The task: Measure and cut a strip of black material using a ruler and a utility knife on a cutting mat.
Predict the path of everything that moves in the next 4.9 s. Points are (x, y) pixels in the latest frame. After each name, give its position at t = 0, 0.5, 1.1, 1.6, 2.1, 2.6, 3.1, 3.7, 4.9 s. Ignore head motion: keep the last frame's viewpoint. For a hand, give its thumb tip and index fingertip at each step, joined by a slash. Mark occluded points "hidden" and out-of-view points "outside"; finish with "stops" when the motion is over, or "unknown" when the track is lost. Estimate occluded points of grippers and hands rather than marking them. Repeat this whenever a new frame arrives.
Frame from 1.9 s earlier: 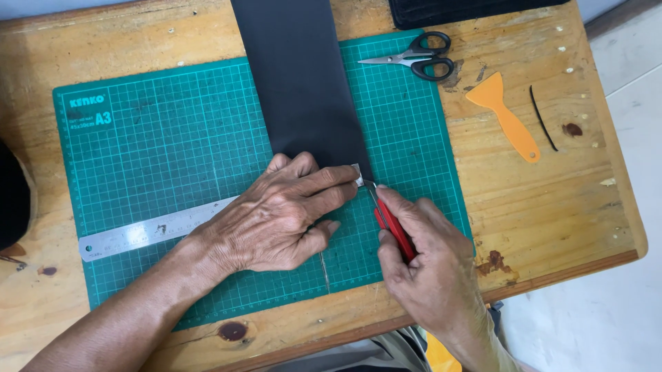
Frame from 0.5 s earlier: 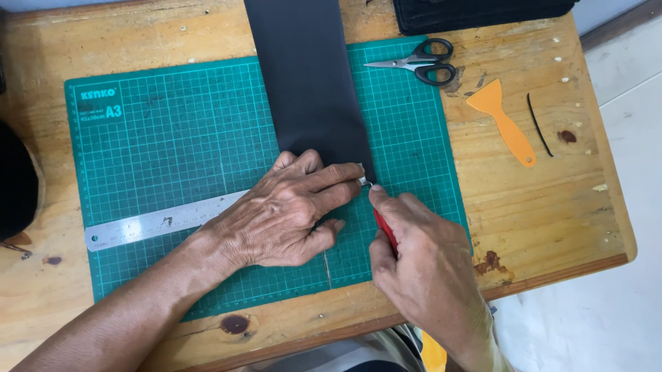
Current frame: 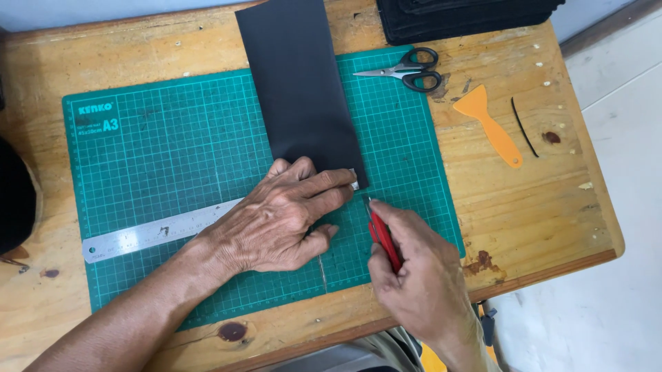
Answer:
wide black material strip: (300, 95) (300, 96) (300, 90) (300, 91) (300, 96) (301, 93) (300, 92) (300, 94) (335, 243)
steel ruler: (221, 216) (223, 214) (223, 213) (222, 214) (224, 213) (222, 214) (221, 214) (222, 216) (196, 200)
red utility knife: (386, 242) (388, 230) (387, 228) (386, 230) (385, 231) (456, 178) (479, 177) stops
left hand: (331, 224)/(351, 193) (330, 225)/(352, 189) (330, 225)/(351, 188) (331, 226)/(350, 192) (330, 225)/(349, 193) (328, 227)/(349, 191) (328, 225)/(350, 190) (318, 206)/(351, 191) (293, 159)/(299, 146)
right hand: (384, 246)/(373, 199) (380, 230)/(371, 190) (379, 229)/(371, 189) (378, 233)/(363, 188) (379, 235)/(364, 190) (450, 188)/(454, 148) (375, 191)/(377, 181) (365, 176)/(365, 184) (407, 334)/(404, 319)

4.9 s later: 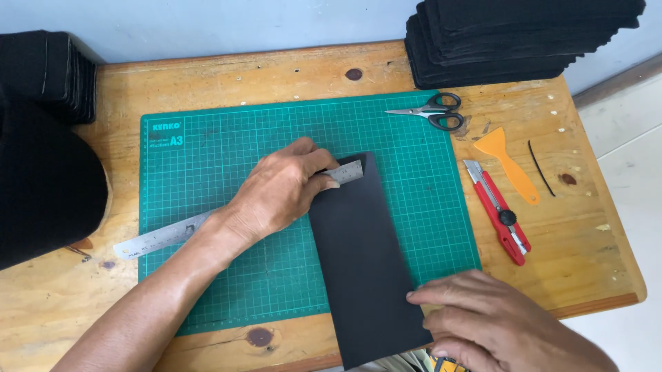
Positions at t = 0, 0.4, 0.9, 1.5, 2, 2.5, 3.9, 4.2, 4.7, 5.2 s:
steel ruler: (242, 210) (248, 202) (247, 200) (242, 184) stops
left hand: (329, 180)/(335, 169) (332, 175)/(331, 167) (285, 199)/(289, 180) (280, 181)/(290, 173) (283, 180)/(292, 168) stops
right hand: (430, 348)/(426, 336) (361, 168)/(353, 139) (358, 168)/(351, 156) (356, 168)/(348, 151) (356, 176)/(351, 146) (364, 179)/(357, 146) (364, 179)/(355, 157) (363, 179)/(356, 157) (365, 176)/(357, 162) (366, 177)/(356, 167)

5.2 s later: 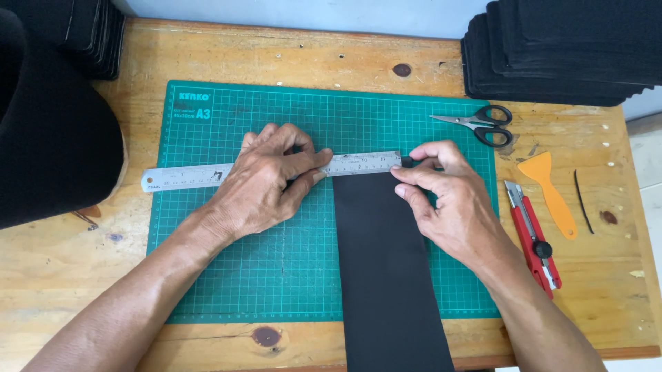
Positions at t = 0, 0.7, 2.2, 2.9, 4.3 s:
red utility knife: (533, 237) (533, 237) (533, 237) (534, 238) (516, 240)
left hand: (318, 172)/(330, 165) (332, 184)/(356, 188) (353, 183)/(369, 176) (353, 190)/(382, 169) (376, 192)/(382, 173)
right hand: (403, 184)/(394, 172) (401, 185)/(392, 173) (398, 189)/(393, 172) (532, 192)/(522, 195) (559, 233)/(522, 216)

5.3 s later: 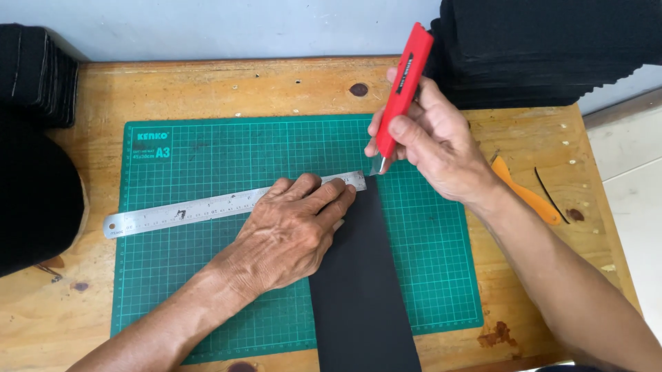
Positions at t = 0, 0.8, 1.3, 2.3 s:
red utility knife: (402, 95) (381, 106) (377, 109) (370, 109)
right hand: (395, 124)/(387, 75) (373, 138)/(363, 85) (370, 143)/(360, 87) (363, 150)/(352, 109)

